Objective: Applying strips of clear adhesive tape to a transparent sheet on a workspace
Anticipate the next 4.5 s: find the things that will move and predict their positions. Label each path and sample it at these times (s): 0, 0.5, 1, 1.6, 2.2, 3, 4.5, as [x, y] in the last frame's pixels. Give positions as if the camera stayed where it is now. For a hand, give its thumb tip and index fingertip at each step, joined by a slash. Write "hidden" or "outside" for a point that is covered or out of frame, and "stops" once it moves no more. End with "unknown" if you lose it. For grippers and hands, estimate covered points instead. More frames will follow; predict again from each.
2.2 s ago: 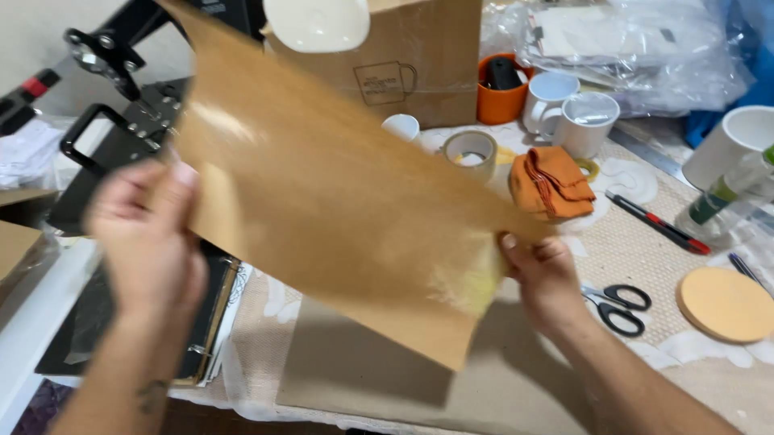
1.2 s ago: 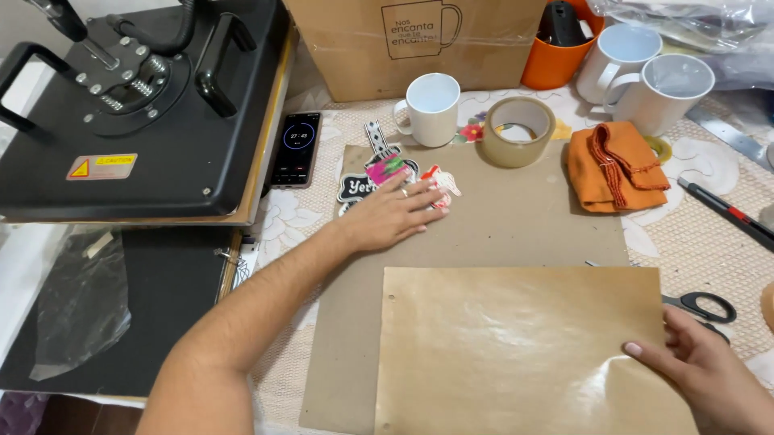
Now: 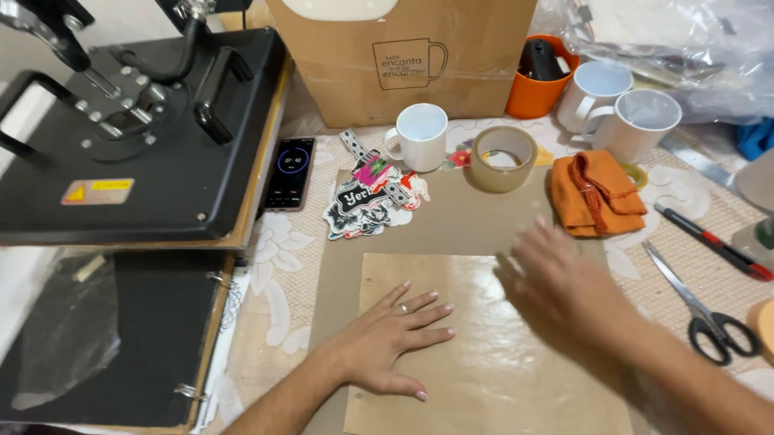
roll of clear tape: [503, 158] [525, 164] [545, 294] [551, 306] [531, 317] [528, 308] [488, 310]
left hand: [425, 401]/[455, 334] [408, 383]/[426, 316] [472, 301]/[486, 268] [530, 344]/[541, 282] [519, 308]/[521, 276] [491, 294]/[515, 263] [483, 324]/[493, 254]
right hand: [506, 283]/[504, 251] [511, 209]/[532, 199] [551, 335]/[537, 325] [553, 347]/[532, 336] [533, 369]/[581, 339] [529, 354]/[562, 320] [504, 348]/[515, 302]

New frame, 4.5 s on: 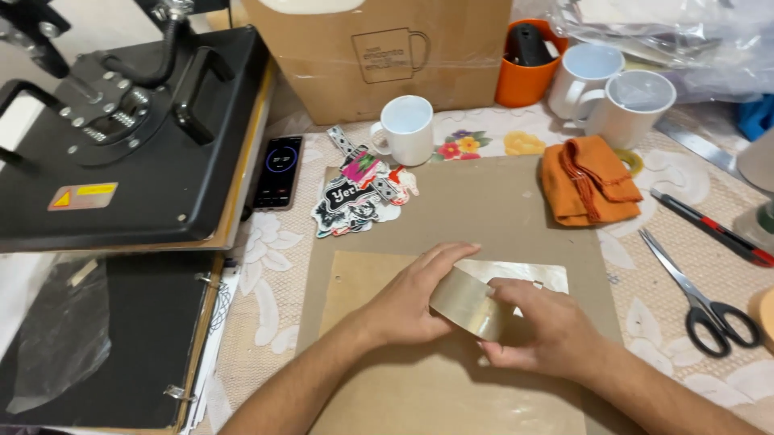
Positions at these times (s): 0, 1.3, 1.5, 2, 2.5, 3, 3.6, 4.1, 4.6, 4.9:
roll of clear tape: [469, 304] [458, 311] [459, 311] [459, 315] [459, 315] [477, 288] [494, 291] stops
left hand: [463, 319]/[472, 247] [449, 334]/[460, 272] [449, 334]/[460, 273] [449, 338]/[461, 276] [450, 338]/[460, 276] [423, 293]/[424, 244] [439, 294]/[447, 284] [438, 298]/[442, 287] [449, 301]/[448, 281] [445, 284]/[447, 283]
right hand: [488, 344]/[497, 295] [478, 351]/[496, 307] [478, 352]/[487, 299] [480, 356]/[493, 305] [477, 356]/[495, 309] [484, 348]/[493, 315] [474, 342]/[488, 323] [472, 342]/[485, 322] [470, 348]/[485, 322] [472, 346]/[491, 315]

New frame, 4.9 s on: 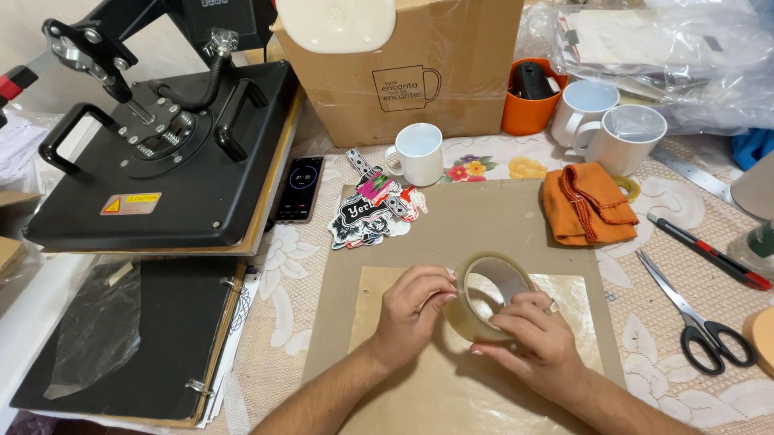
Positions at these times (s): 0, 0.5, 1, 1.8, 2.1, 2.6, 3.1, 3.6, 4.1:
roll of clear tape: [490, 297] [481, 339] [481, 327] [546, 316] [550, 329] [554, 330] [553, 328] [613, 313] [661, 307]
left hand: [450, 290]/[452, 289] [450, 284]/[454, 289] [389, 280]/[393, 283] [367, 296]/[362, 285] [381, 305]/[377, 287] [381, 288]/[380, 289] [364, 273]/[365, 277] [339, 272]/[340, 275] [352, 268]/[350, 268]
right hand: [475, 351]/[493, 323] [487, 350]/[513, 332] [492, 339]/[508, 324] [564, 334]/[557, 291] [564, 343]/[562, 306] [555, 360]/[578, 316] [559, 362]/[584, 312] [655, 331]/[649, 282] [709, 317]/[687, 277]

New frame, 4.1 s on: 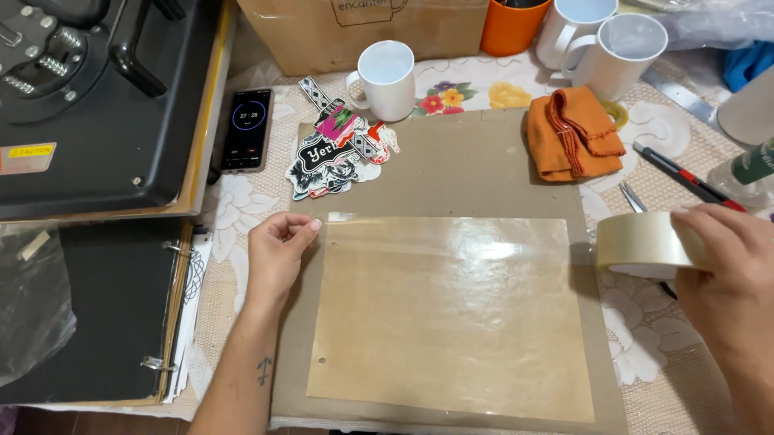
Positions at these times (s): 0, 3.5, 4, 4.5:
roll of clear tape: [651, 244] hidden hidden [608, 228]

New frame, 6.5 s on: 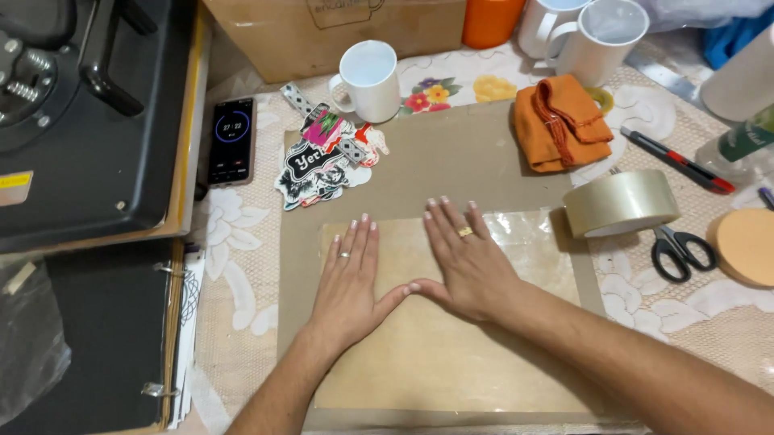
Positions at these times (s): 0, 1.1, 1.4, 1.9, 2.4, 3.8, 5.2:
roll of clear tape: [620, 203] [584, 214] [594, 207] [620, 206] [660, 204] stops
black-handled scissors: [675, 245] hidden hidden hidden [691, 251] [589, 286] [600, 305]
left hand: [410, 290]/[375, 230] [399, 289]/[362, 229] [385, 293]/[349, 233] [518, 260]/[513, 212] [538, 215]/[532, 216] [521, 211]/[527, 187] [498, 218]/[511, 183]
right hand: [402, 287]/[426, 219] [578, 257]/[589, 184] [661, 215]/[613, 155] [631, 226]/[644, 148] [690, 268]/[694, 233] [567, 296]/[561, 312] [554, 324]/[589, 329]

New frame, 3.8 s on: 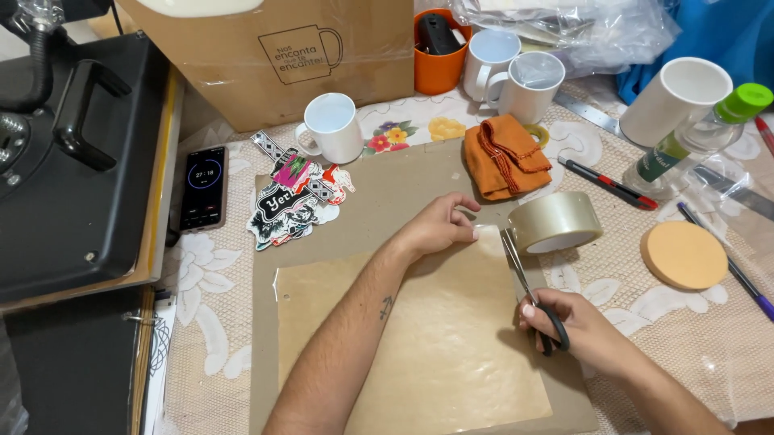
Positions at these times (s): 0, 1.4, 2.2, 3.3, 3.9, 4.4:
glossy brown sheet: [409, 338] [409, 338] [393, 345] [376, 335] stops
roll of clear tape: [555, 222] [555, 222] [555, 222] [615, 224] [547, 329] [477, 309]
black-handled scissors: [532, 298] [538, 314] [554, 330] stops
left hand: [476, 235]/[480, 214] [455, 243]/[465, 211] [457, 249]/[466, 202] [476, 224]/[481, 214] [468, 304]/[486, 282] [440, 365]/[438, 297]
right hand: [522, 311]/[520, 327] [513, 339]/[546, 341] [483, 282]/[482, 248] [624, 241]/[637, 195] [552, 308]/[546, 272] [508, 316]/[506, 283]

